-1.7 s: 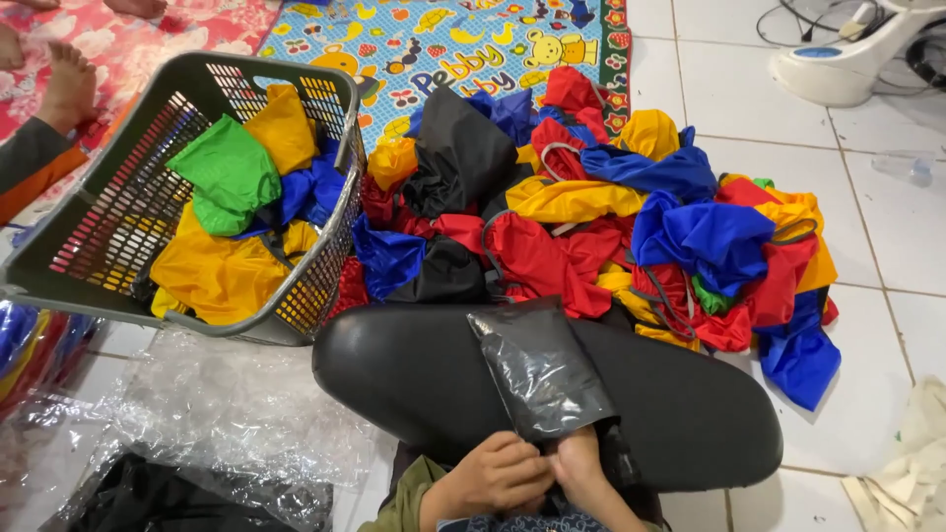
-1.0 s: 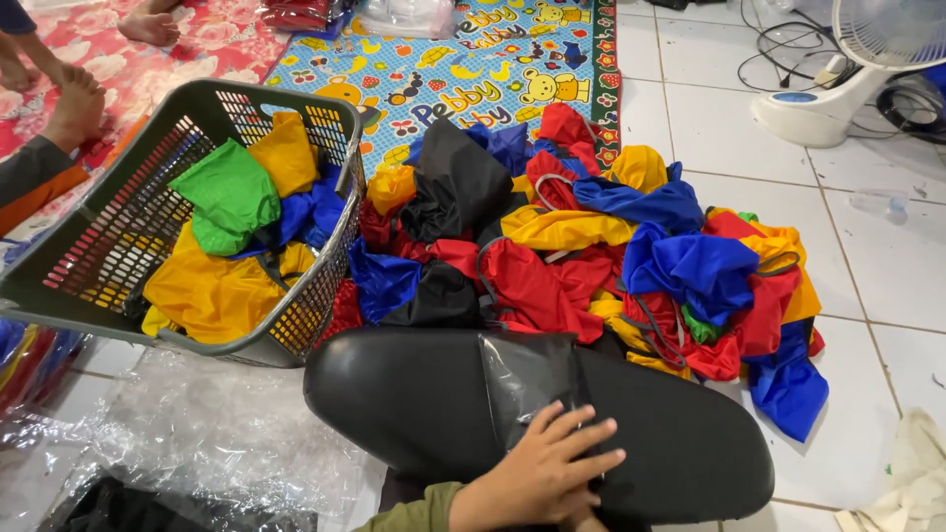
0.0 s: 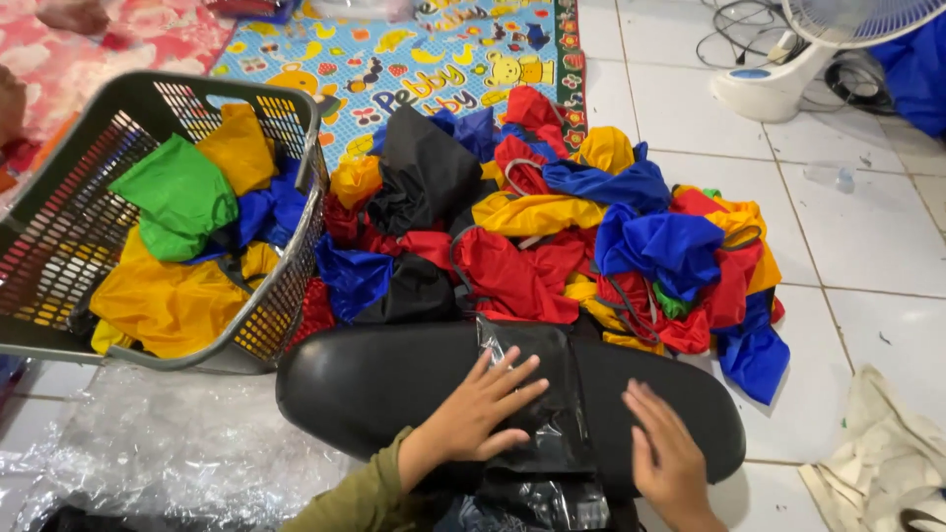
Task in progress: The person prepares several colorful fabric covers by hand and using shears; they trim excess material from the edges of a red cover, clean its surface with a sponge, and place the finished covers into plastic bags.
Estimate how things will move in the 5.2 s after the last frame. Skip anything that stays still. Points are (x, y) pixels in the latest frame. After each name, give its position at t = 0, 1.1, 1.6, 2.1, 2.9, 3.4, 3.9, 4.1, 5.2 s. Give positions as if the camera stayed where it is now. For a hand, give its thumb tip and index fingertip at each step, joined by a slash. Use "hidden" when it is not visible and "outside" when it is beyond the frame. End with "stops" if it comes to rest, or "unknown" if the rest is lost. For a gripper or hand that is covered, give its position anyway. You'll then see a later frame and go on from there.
black cover in a clear plastic bag: (538, 414) (521, 430) (519, 420) (518, 409) (517, 402) (519, 403) (517, 405) (524, 393) (529, 421)
left hand: (527, 439)/(544, 387) (496, 482)/(519, 455) (482, 449)/(493, 434) (549, 445)/(563, 411) (523, 415)/(517, 367) (518, 411)/(515, 360) (519, 407)/(499, 359) (528, 404)/(504, 353) (539, 434)/(524, 356)
right hand: (626, 455)/(615, 411) (566, 479)/(557, 448) (553, 455)/(550, 438) (558, 421)/(554, 427) (515, 422)/(525, 373) (525, 409)/(539, 367) (522, 419)/(544, 356) (524, 412)/(546, 357) (517, 406)/(518, 374)

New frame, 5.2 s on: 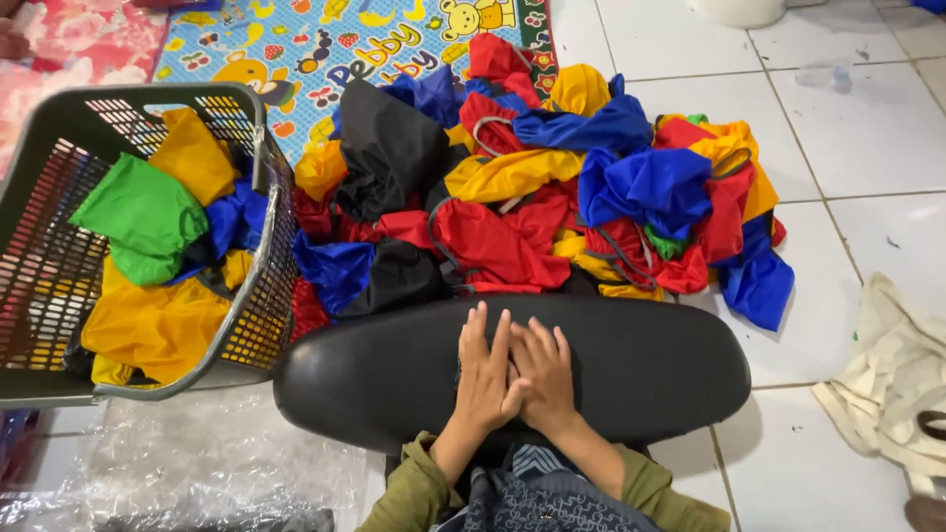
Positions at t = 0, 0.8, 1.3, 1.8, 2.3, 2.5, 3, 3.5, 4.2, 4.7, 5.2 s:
black cover in a clear plastic bag: (510, 377) (518, 360) (534, 358) (634, 383) (828, 460) outside outside outside stops
red fabric cover with gray trim: (492, 247) (492, 247) (492, 247) (492, 247) (492, 247) (492, 247) (492, 247) (500, 258) (527, 345) (526, 320) (553, 319)
left hand: (528, 385)/(506, 311) (549, 370)/(525, 312) (528, 381)/(489, 347) (599, 404)/(597, 391) (603, 414)/(597, 371) (579, 395)/(573, 357) (549, 346)/(545, 312) (520, 313)/(519, 287) (444, 258)/(468, 264) (464, 285)/(467, 240) (479, 302)/(457, 293)
right hand: (506, 361)/(504, 328) (508, 355)/(515, 338) (555, 339)/(562, 319) (622, 371)/(638, 364) (868, 474)/(864, 480) outside outside (661, 280)/(660, 262) (539, 432)/(536, 419) (483, 402)/(486, 374) (675, 370)/(690, 381)

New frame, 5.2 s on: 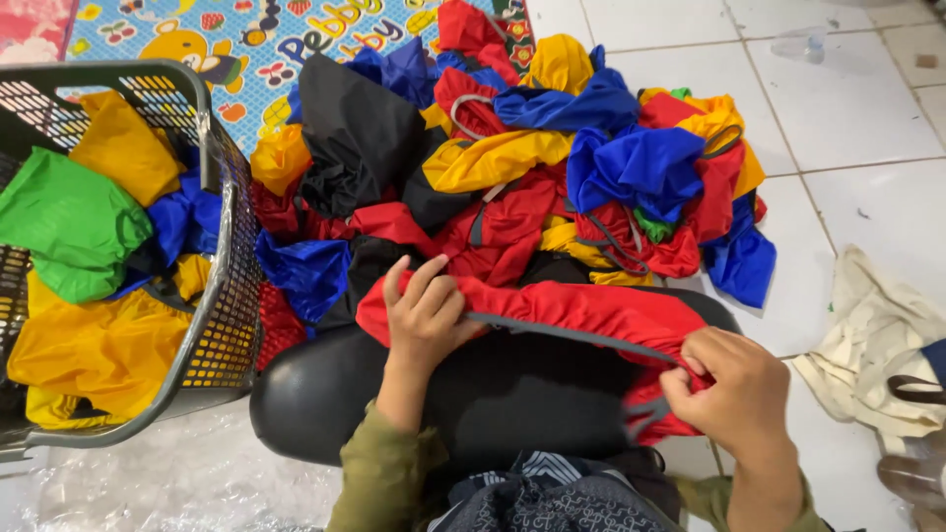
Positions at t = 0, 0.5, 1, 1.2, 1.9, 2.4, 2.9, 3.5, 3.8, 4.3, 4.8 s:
red fabric cover with gray trim: (554, 318) (570, 445) (512, 320) (509, 363) (514, 318) (523, 361) (517, 366) (516, 382) (516, 390) (516, 336) (509, 344)
left hand: (479, 305)/(454, 296) (299, 448)/(292, 405) (307, 442)/(291, 420) (258, 463)/(235, 455) (140, 390)/(118, 338) (323, 464)/(327, 447) (436, 443)/(437, 414) (410, 493)/(401, 465) (334, 461)/(299, 458) (281, 412)/(277, 394) (471, 410)/(460, 400)
right hand: (682, 368)/(700, 380) (857, 464)/(852, 414) (757, 337)/(753, 342) (809, 385)/(767, 366) (929, 305)/(928, 292) (745, 402)/(763, 408) (724, 375)/(717, 360) (777, 421)/(777, 407) (719, 419)/(714, 404) (762, 350)/(772, 347) (758, 382)/(764, 367)

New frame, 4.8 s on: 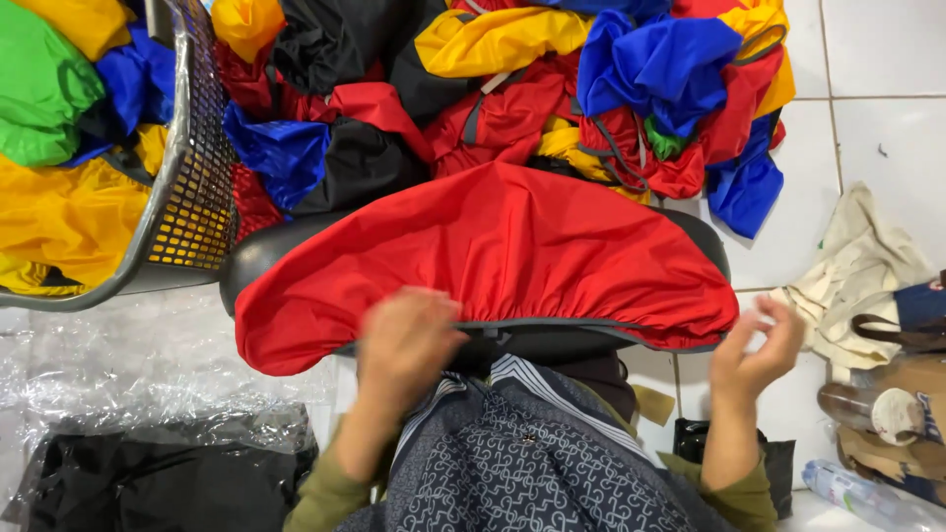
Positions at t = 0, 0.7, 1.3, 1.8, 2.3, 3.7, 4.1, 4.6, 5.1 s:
red fabric cover with gray trim: (495, 254) (467, 239) (466, 255) (508, 244) (409, 155) (501, 139) (504, 141) (509, 136) (500, 150)
black-handled scissors: hidden hidden hidden hidden (771, 143) (678, 67) (668, 65) (656, 68) (644, 70)
left hand: (448, 319)/(438, 308) (474, 336)/(470, 299) (467, 334)/(469, 314) (497, 175)/(507, 159) (421, 64)/(427, 6) (502, 103)/(507, 29) (497, 63)/(494, 46) (505, 51)/(502, 32) (523, 46)/outside
right hand: (746, 314)/(757, 299) (605, 351)/(604, 330) (624, 353)/(620, 344) (618, 143)/(608, 123) (706, 155)/(719, 103) (606, 77)/(650, 34) (595, 63)/(636, 38) (577, 66)/(614, 39) (576, 79)/(599, 54)

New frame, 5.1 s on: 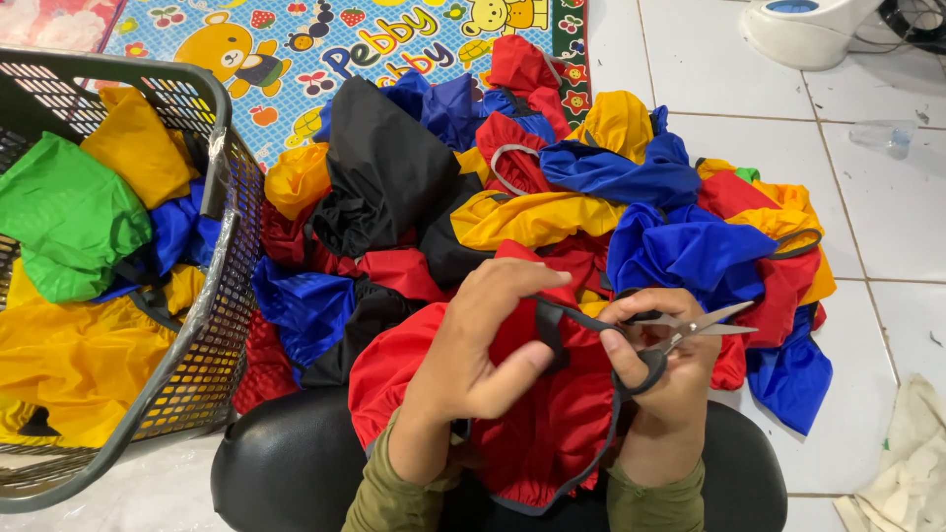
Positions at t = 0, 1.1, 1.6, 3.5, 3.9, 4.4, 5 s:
red fabric cover with gray trim: (525, 392) (559, 376) (552, 398) (555, 361) (516, 377) (521, 405) (533, 352)
black-handled scissors: (673, 335) (792, 332) (764, 320) (746, 344) (675, 319) (629, 355) (790, 371)
left hand: (554, 341)/(564, 275) (500, 361)/(522, 376) (483, 368)/(518, 360) (403, 292)/(413, 278) (334, 284)/(346, 266) (452, 338)/(481, 291) (404, 318)/(411, 292)
right hand: (604, 330)/(627, 310) (721, 334)/(752, 298) (696, 315)/(737, 285) (724, 314)/(712, 282) (628, 323)/(645, 293) (568, 364)/(584, 310) (770, 373)/(802, 335)

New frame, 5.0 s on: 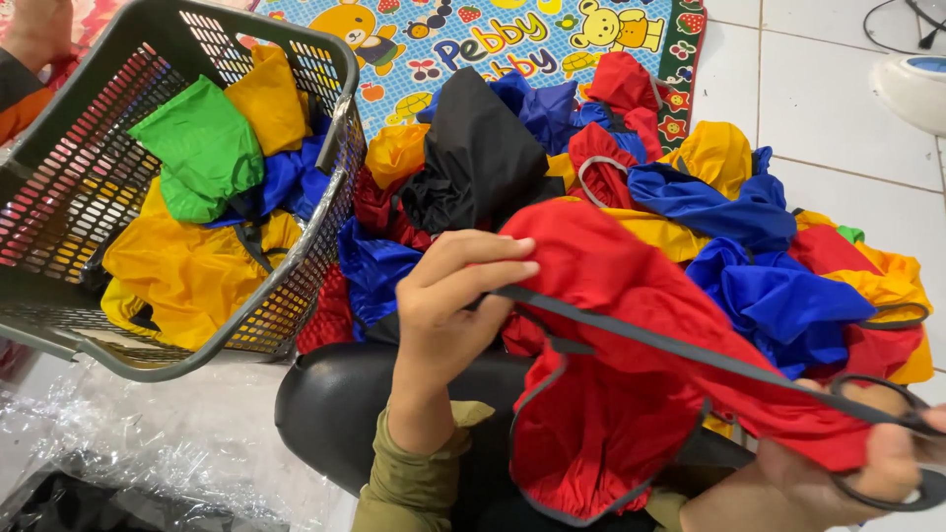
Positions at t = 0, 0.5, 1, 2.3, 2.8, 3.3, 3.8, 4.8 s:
red fabric cover with gray trim: (628, 355) (588, 372) (575, 421) (630, 364) (580, 321) (567, 308) (567, 308) (542, 319)
black-handled scissors: (909, 440) (853, 382) (725, 388) (941, 431) (797, 419) (708, 425) (731, 429) (724, 424)
left hand: (514, 292)/(534, 268) (547, 308)/(558, 287) (595, 345)/(617, 322) (603, 338)/(594, 323) (595, 352)/(578, 351) (613, 350)/(600, 343) (629, 361)/(659, 337) (635, 374)/(645, 345)
right hand: (884, 436)/(930, 406) (814, 340)/(873, 339) (648, 387)/(674, 340) (869, 424)/(904, 398) (731, 402)/(775, 366) (620, 389)/(676, 359) (641, 394)/(685, 364) (640, 391)/(684, 360)

